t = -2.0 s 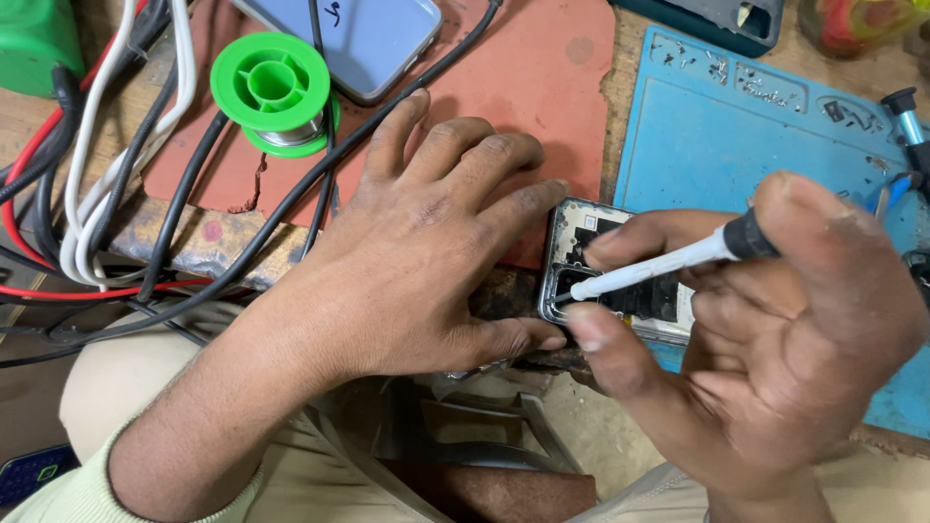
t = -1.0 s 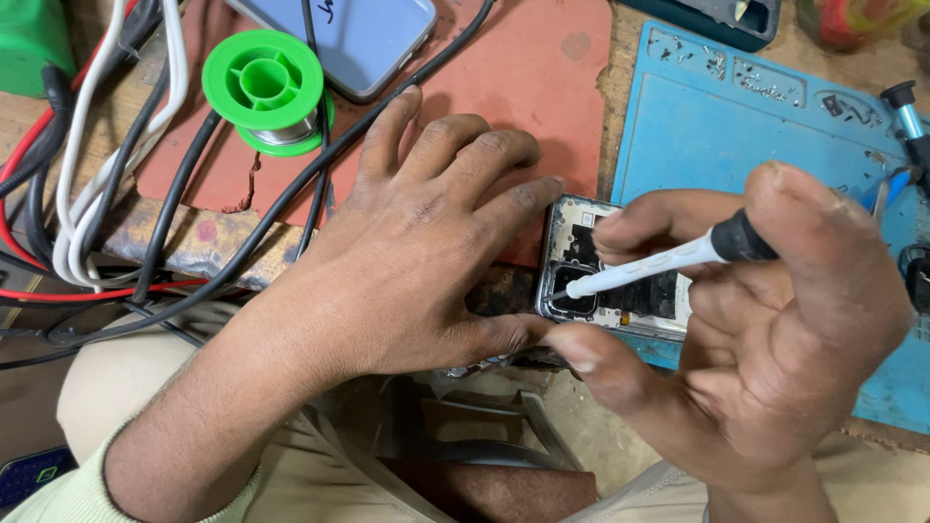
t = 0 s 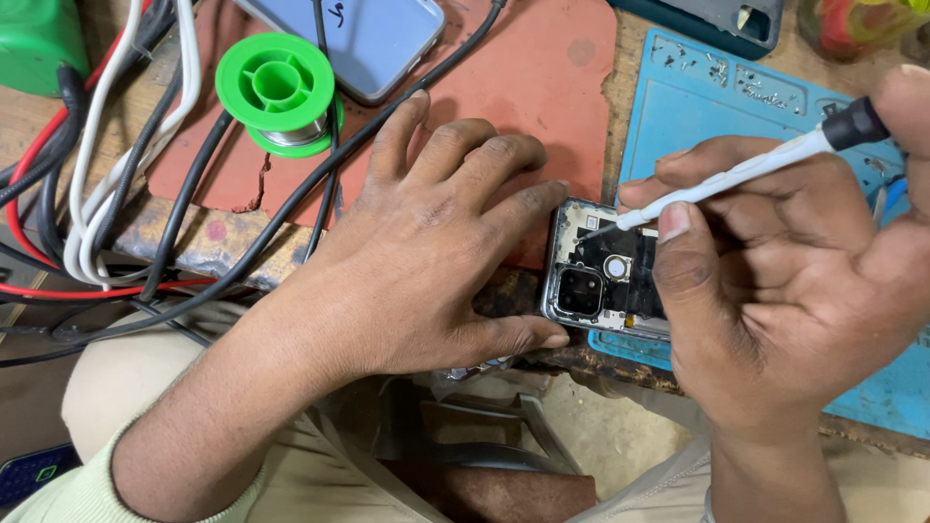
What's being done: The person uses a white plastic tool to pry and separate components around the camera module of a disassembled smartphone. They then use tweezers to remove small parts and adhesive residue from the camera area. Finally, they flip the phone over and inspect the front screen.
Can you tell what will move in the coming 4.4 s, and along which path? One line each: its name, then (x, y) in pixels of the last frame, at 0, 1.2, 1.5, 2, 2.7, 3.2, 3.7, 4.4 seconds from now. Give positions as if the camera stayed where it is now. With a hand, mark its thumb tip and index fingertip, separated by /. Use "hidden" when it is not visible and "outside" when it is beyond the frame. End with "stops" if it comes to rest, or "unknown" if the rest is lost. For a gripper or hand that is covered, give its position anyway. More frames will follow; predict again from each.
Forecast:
white screwdriver with black cap: (734, 177) (708, 170) (706, 171) (706, 170) (747, 153) (718, 146) (687, 142) (686, 141)
right hand: (680, 203)/(890, 100) (669, 208)/(844, 104) (653, 207)/(847, 106) (660, 204)/(887, 98) (673, 186)/(899, 109) (654, 183)/(873, 64) (606, 196)/(795, 77) (645, 209)/(830, 47)

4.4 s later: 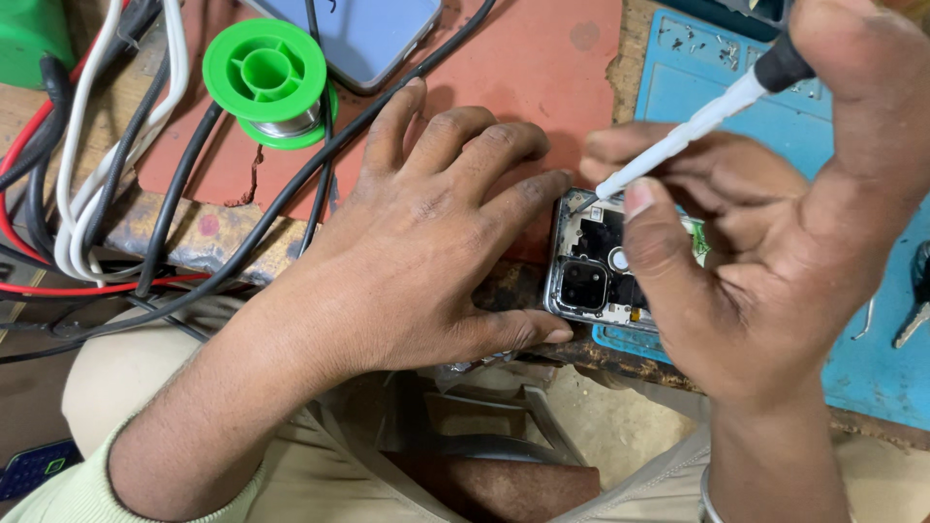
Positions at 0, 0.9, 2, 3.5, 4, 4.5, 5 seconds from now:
white screwdriver with black cap: (695, 128) (710, 114) (700, 116) (713, 104) (708, 101) (697, 96) (708, 96)
opened smartphone without back cover: (632, 270) (636, 271) (659, 256) (630, 266) (626, 266) (637, 267) (647, 267)
right hand: (651, 199)/(849, 25) (671, 170)/(857, 30) (624, 181)/(826, 44) (646, 141)/(839, 16) (638, 137)/outside (636, 139)/outside (673, 165)/(773, 63)

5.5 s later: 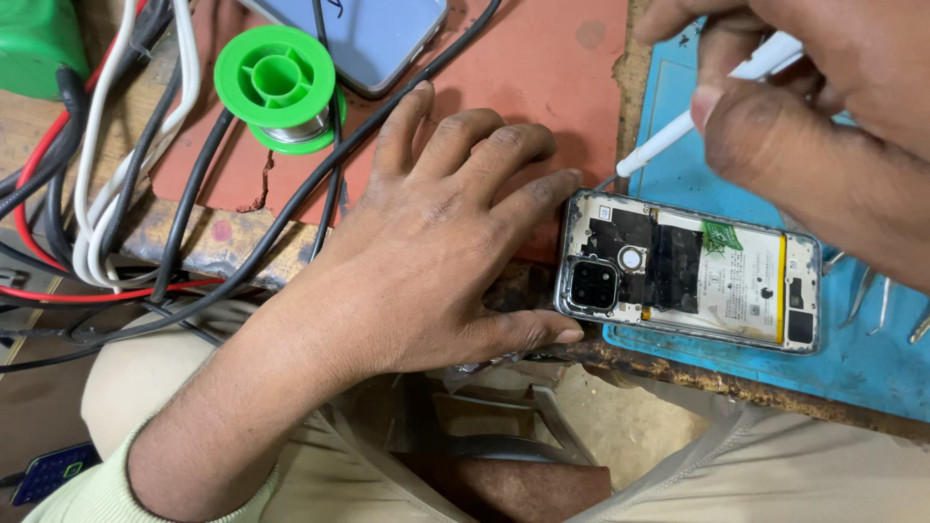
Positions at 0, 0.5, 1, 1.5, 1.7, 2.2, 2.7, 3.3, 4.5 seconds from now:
white screwdriver with black cap: (705, 109) (686, 141) (712, 122) (678, 148) (782, 114) (766, 94) stops
curved metal tweezers: (876, 293) (876, 293) (876, 293) (876, 293) (876, 293) (875, 247) (860, 175) (818, 233) (832, 212)
left hand: (568, 338)/(570, 170) (567, 339)/(565, 168) (567, 339)/(569, 169) (564, 340)/(567, 168) (558, 335)/(568, 170) (556, 342)/(560, 174) (556, 341)/(561, 174) (586, 333)/(608, 200) (572, 343)/(536, 237)
right hand: (704, 77)/(685, 59) (652, 150)/(673, 113) (658, 183)/(689, 106) (733, 175)/(721, 145) (752, 152)/(758, 122) (869, 242)/(893, 235) (852, 182)/(825, 182) (789, 243)/(803, 220) (736, 225)/(760, 196)

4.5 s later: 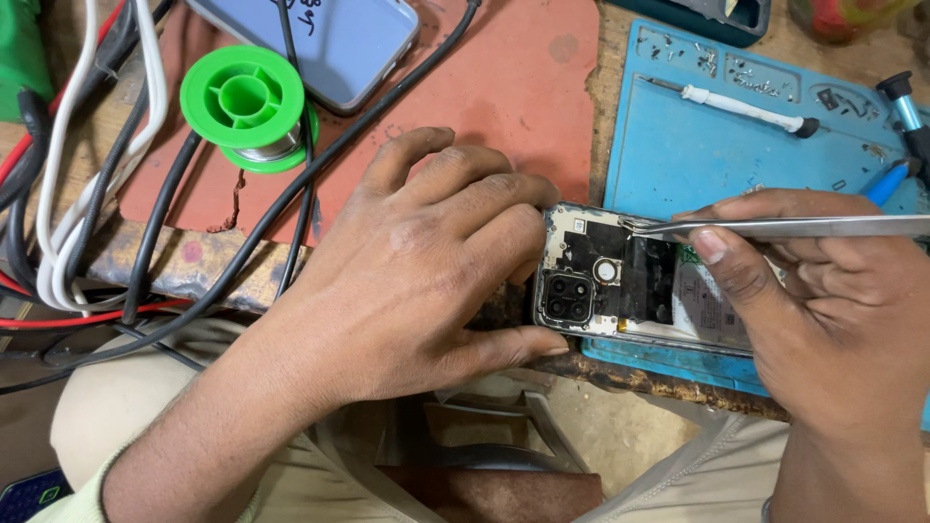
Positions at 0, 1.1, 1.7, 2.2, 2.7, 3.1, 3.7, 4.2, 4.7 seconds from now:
curved metal tweezers: (792, 227) hidden hidden (852, 45) (767, 343) (769, 346) (744, 376) (839, 285) (784, 364)
opened smartphone without back cover: (664, 282) (660, 280) (654, 282) (665, 261) stops
left hand: (553, 354)/(516, 249) (548, 348)/(493, 271) (534, 348)/(489, 271) (562, 283)/(524, 223) (536, 287)/(560, 267) (514, 297)/(571, 285) (530, 329)/(532, 333) (553, 298)/(493, 326) (580, 295)/(588, 262)
right hand: (713, 233)/(735, 204) outside unknown

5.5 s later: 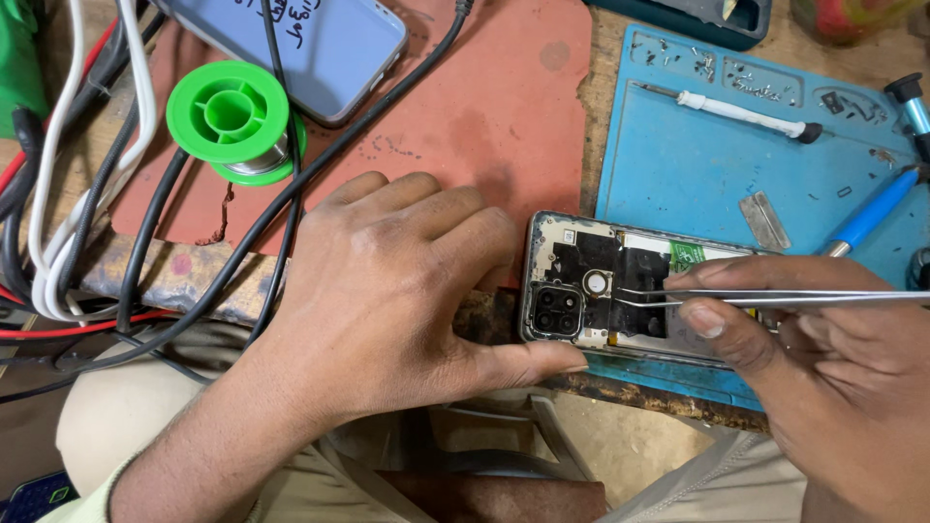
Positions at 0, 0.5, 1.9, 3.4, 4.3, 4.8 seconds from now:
curved metal tweezers: (777, 298) (777, 291) (749, 381) (752, 364) hidden hidden
left hand: (567, 367)/(472, 282) (558, 363)/(480, 281) (564, 364)/(503, 288) (563, 359)/(490, 299) (569, 368)/(586, 346) unknown
right hand: (708, 307)/(717, 275) (698, 302)/(702, 279) (656, 364)/(671, 335) (663, 351)/(677, 327) outside (831, 10)/outside

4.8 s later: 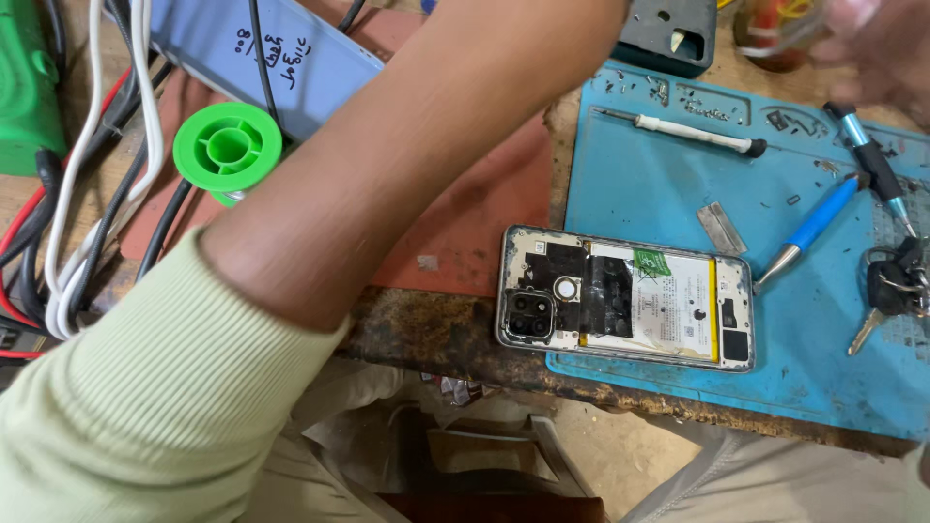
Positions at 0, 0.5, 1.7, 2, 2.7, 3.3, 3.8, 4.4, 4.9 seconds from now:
curved metal tweezers: hidden (750, 341) (756, 353) (754, 354) (767, 332) hidden hidden (749, 6) (712, 269)
right hand: (781, 37)/(802, 17) (671, 353)/(673, 326) (671, 347)/(681, 328) (664, 349)/(676, 327) (707, 335)/(712, 323) outside unknown

